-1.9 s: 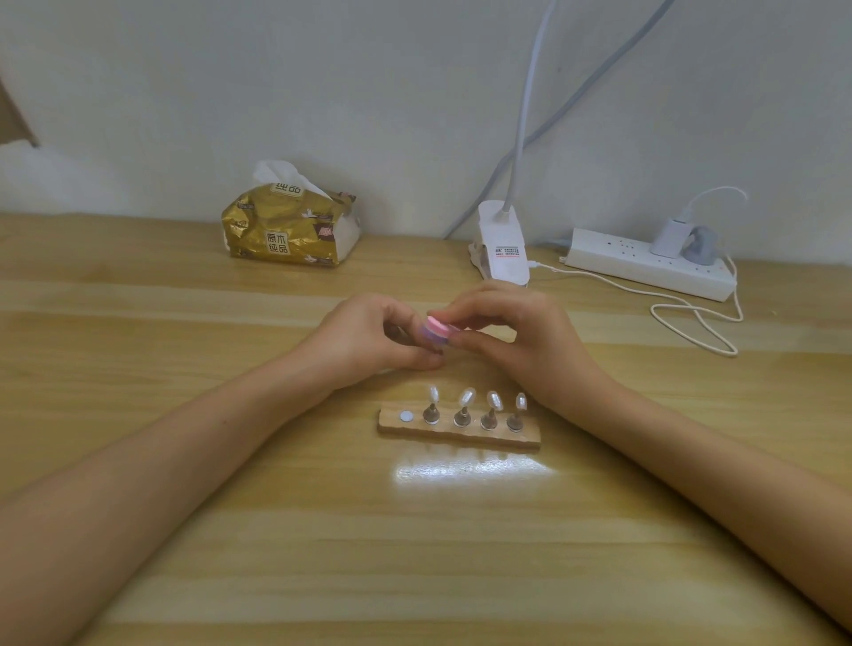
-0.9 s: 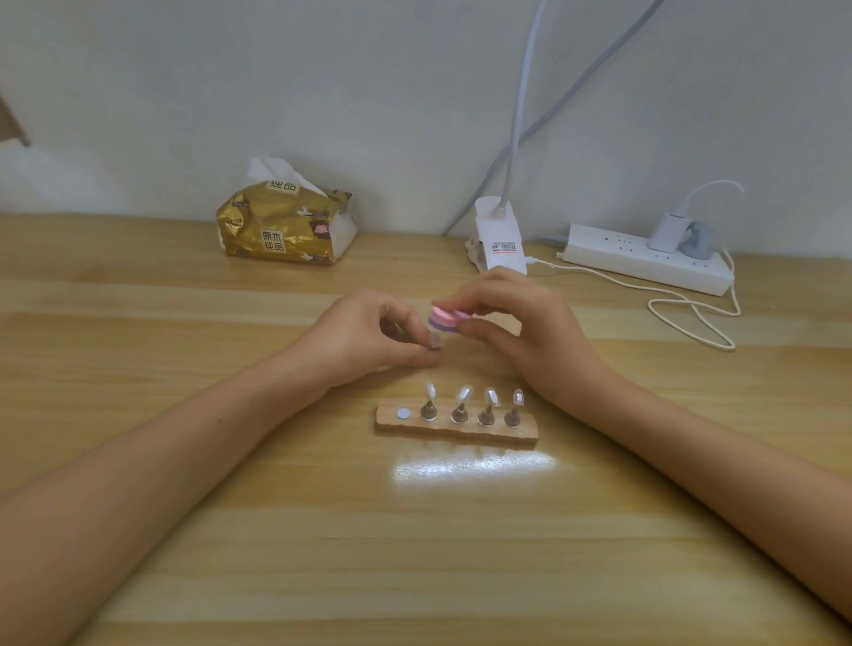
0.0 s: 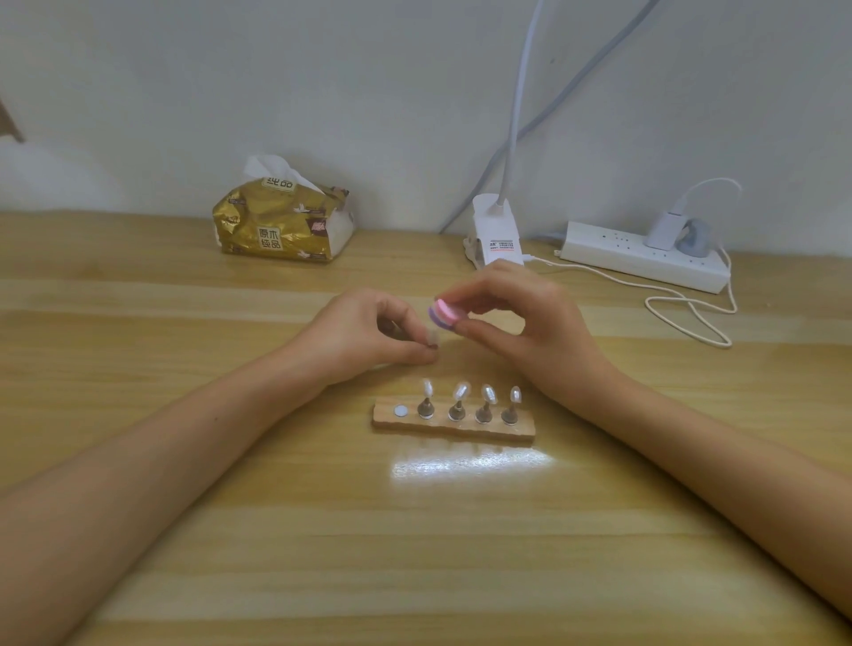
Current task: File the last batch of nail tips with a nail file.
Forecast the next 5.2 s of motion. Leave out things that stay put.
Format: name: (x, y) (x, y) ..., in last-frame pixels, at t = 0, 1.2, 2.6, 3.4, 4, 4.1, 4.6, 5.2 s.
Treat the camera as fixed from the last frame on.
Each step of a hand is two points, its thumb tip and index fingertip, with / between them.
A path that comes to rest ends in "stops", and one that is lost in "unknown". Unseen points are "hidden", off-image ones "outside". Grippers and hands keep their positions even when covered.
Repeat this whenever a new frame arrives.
pink and purple nail buffer: (445, 313) (438, 327) (442, 323) (458, 304) (457, 321) (451, 330) (453, 315) (456, 301)
left hand: (445, 359)/(434, 350) (441, 359)/(435, 349) (443, 358)/(437, 348) (453, 357)/(451, 331) (448, 352)/(428, 348) stops
right hand: (449, 327)/(443, 313) (443, 330)/(443, 317) (456, 329)/(439, 309) (457, 307)/(445, 287) (451, 330)/(453, 311) (448, 340)/(453, 321) (451, 337)/(452, 311) (458, 311)/(441, 280)

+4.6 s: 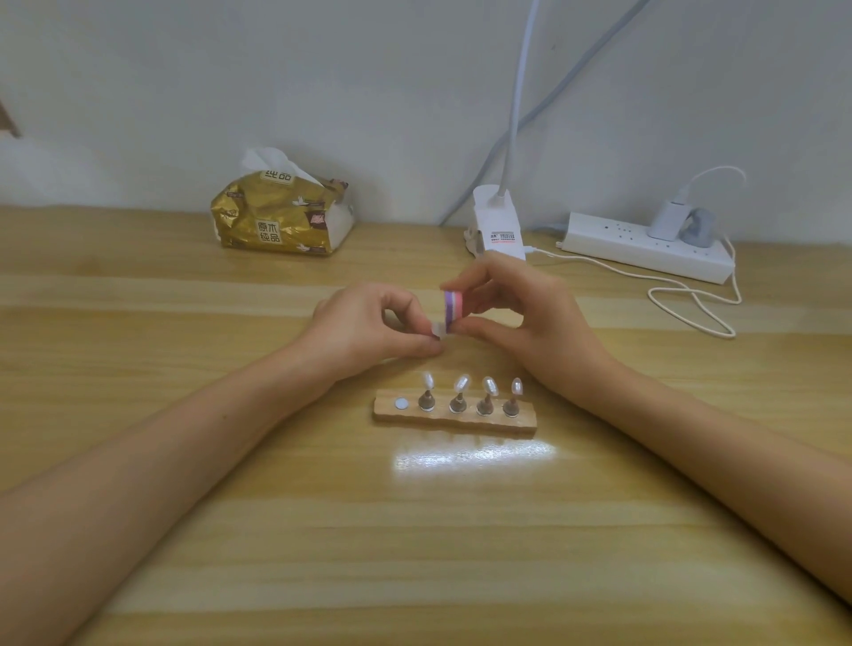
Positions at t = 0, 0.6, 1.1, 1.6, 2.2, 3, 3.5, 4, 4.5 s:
pink and purple nail buffer: (454, 308) (457, 293) (453, 306) (443, 317) (481, 287) (464, 321) (464, 322) (460, 307) (447, 306)
large nail tip on metal holder: (438, 330) (437, 332) (438, 331) (439, 332) (428, 314) (411, 386) (399, 393) stops
nail tip on metal holder: (427, 390) (427, 390) (427, 390) (427, 390) (427, 390) (427, 390) (424, 393) (432, 315) (437, 331)
left hand: (449, 345)/(426, 342) (450, 344)/(428, 341) (450, 346)/(430, 341) (451, 345)/(431, 339) (443, 326)/(426, 321) (440, 407)/(442, 384) (428, 400)/(419, 391) (434, 330)/(430, 323) (436, 341)/(437, 330)
right hand: (453, 330)/(452, 303) (459, 303)/(442, 272) (463, 307)/(444, 291) (452, 317)/(438, 301) (481, 288)/(476, 276) (461, 322)/(454, 314) (459, 323)/(451, 314) (457, 307)/(458, 302) (447, 316)/(445, 307)

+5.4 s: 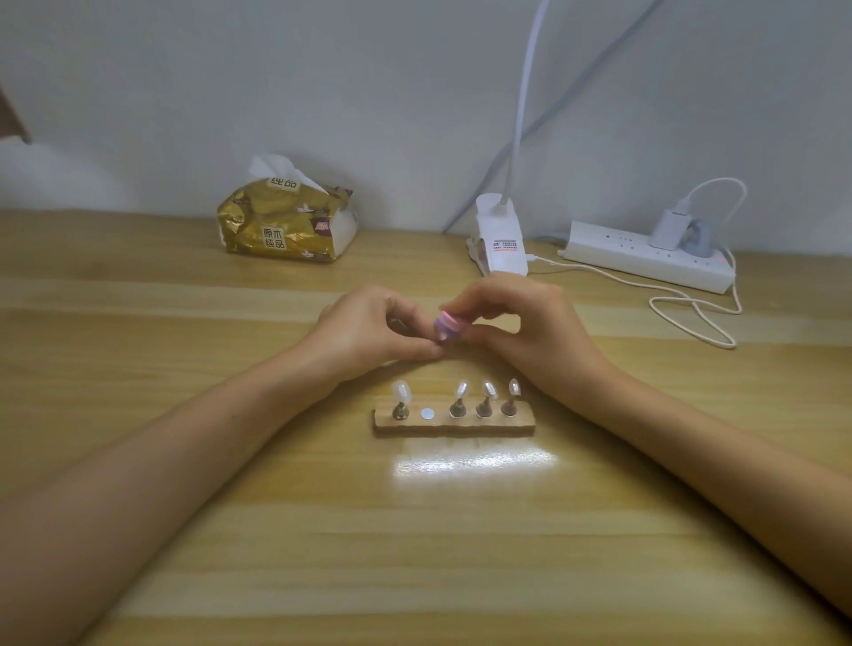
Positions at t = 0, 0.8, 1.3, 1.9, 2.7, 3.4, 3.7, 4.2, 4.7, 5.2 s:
pink and purple nail buffer: (449, 324) (458, 325) (458, 317) (446, 326) (457, 311) (456, 309) (440, 333) (446, 327) (451, 322) (463, 313)
left hand: (452, 352)/(448, 340) (452, 351)/(448, 341) (457, 352)/(448, 342) (455, 350)/(448, 342) (456, 351)/(450, 341) (453, 351)/(450, 341) (455, 350)/(448, 343) (456, 350)/(449, 342) (453, 351)/(447, 341) (437, 366)/(437, 341)
right hand: (454, 329)/(450, 318) (458, 327)/(454, 317) (456, 325)/(454, 316) (453, 332)/(451, 321) (460, 322)/(457, 312) (458, 321)/(454, 309) (452, 333)/(443, 324) (456, 329)/(448, 318) (460, 327)/(450, 316) (466, 317)/(455, 302)

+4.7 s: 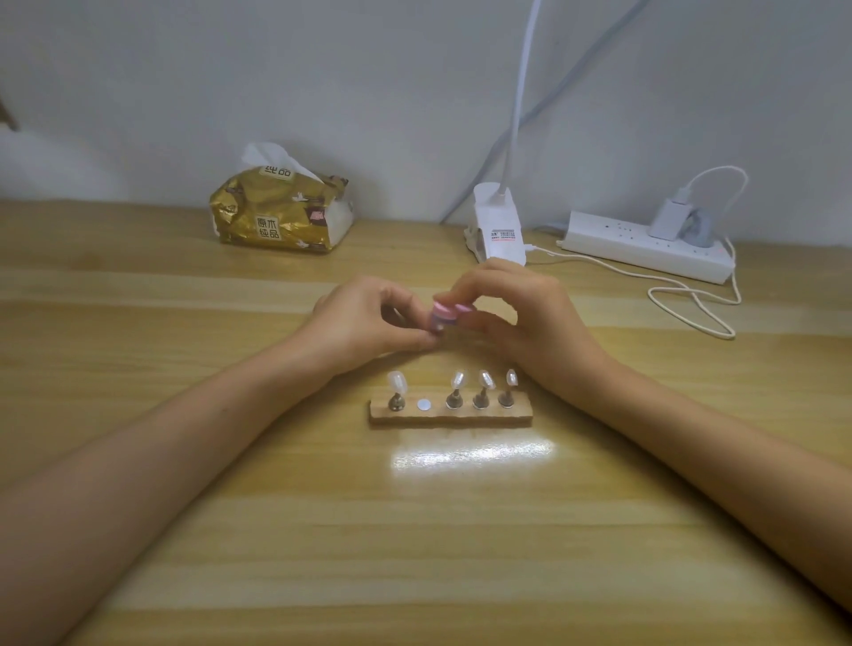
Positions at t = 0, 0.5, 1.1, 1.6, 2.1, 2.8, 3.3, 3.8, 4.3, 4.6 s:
pink and purple nail buffer: (447, 313) (460, 303) (439, 313) (443, 313) (442, 305) (430, 317) (436, 311) (440, 313) (444, 314) (446, 301)
left hand: (450, 342)/(444, 332) (434, 357)/(433, 332) (440, 343)/(431, 338) stops
right hand: (457, 317)/(447, 306) (462, 308)/(452, 292) (446, 317)/(445, 305) (446, 324)/(445, 306) (447, 321)/(444, 302) (441, 317)/(435, 306) (439, 318)/(442, 307) (443, 322)/(446, 309) stops

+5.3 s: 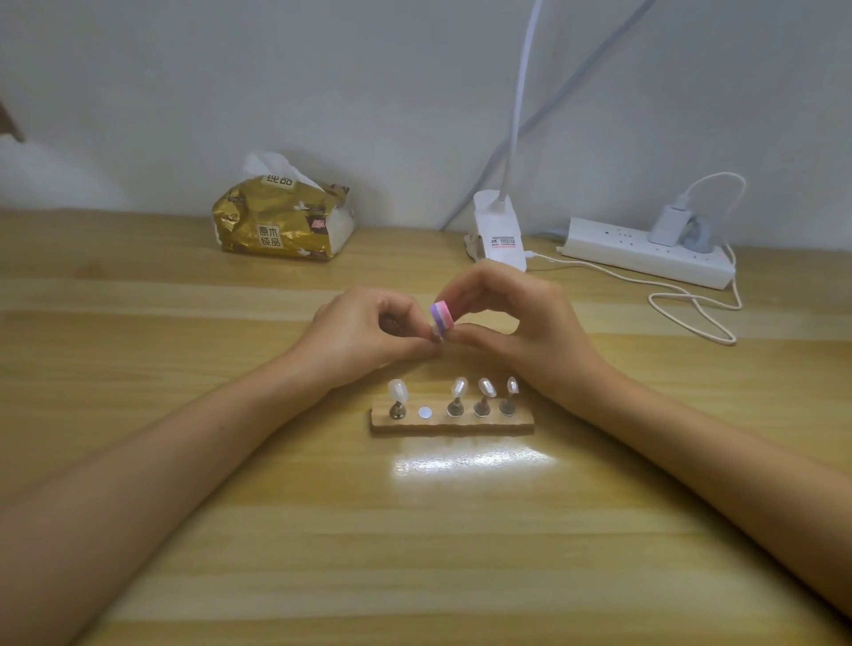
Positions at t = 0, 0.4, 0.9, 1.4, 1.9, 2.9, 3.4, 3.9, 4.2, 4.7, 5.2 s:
pink and purple nail buffer: (442, 317) (446, 313) (445, 318) (442, 316) (446, 314) (470, 297) (469, 298) (467, 306) (466, 308) (466, 306) (454, 321)
nail tip on metal holder: (438, 334) (436, 332) (439, 331) (438, 333) (437, 333) (427, 337) (428, 326) (437, 392) (424, 393) (432, 390) (432, 390)
nail tip on metal holder: (458, 396) (458, 396) (458, 396) (458, 396) (458, 396) (458, 396) (458, 396) (458, 396) (458, 396) (467, 396) (427, 343)
left hand: (446, 350)/(435, 344) (446, 350)/(435, 344) (445, 350)/(436, 344) (444, 350)/(435, 346) (446, 350)/(435, 345) (429, 353)/(435, 343) (441, 342)/(436, 329) (442, 402)/(441, 400) (431, 407)/(437, 403) (470, 403)/(469, 399) (425, 357)/(423, 348)
right hand: (448, 330)/(452, 308) (452, 329)/(454, 305) (453, 333)/(450, 310) (451, 330)/(446, 311) (450, 329)/(454, 311) (469, 309)/(478, 285) (470, 309)/(476, 288) (467, 318)/(473, 296) (468, 320)/(473, 297) (468, 315)/(471, 296) (453, 334)/(459, 313)

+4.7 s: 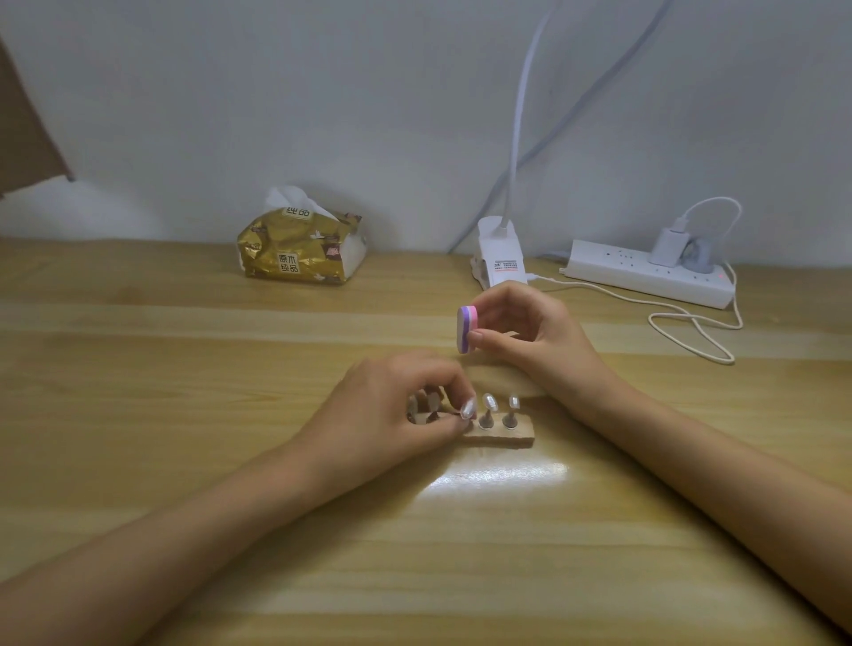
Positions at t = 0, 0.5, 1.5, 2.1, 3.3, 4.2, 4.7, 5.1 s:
pink and purple nail buffer: (467, 328) (456, 342) (433, 347) (439, 346) (440, 350) (439, 347) (451, 334) (457, 325)
nail tip on metal holder: (467, 413) (432, 362) (433, 364) stops
left hand: (469, 420)/(468, 416) (429, 375)/(427, 367) (451, 378)/(442, 363) (440, 375)/(436, 366) (442, 372)/(436, 367) (444, 372)/(435, 368) (442, 373)/(430, 366) (445, 380)/(445, 367)
right hand: (470, 337)/(472, 319) (455, 355)/(461, 335) (439, 354)/(435, 337) (445, 359)/(439, 340) (446, 358)/(440, 343) (447, 357)/(439, 339) (456, 344)/(452, 328) (463, 336)/(455, 317)

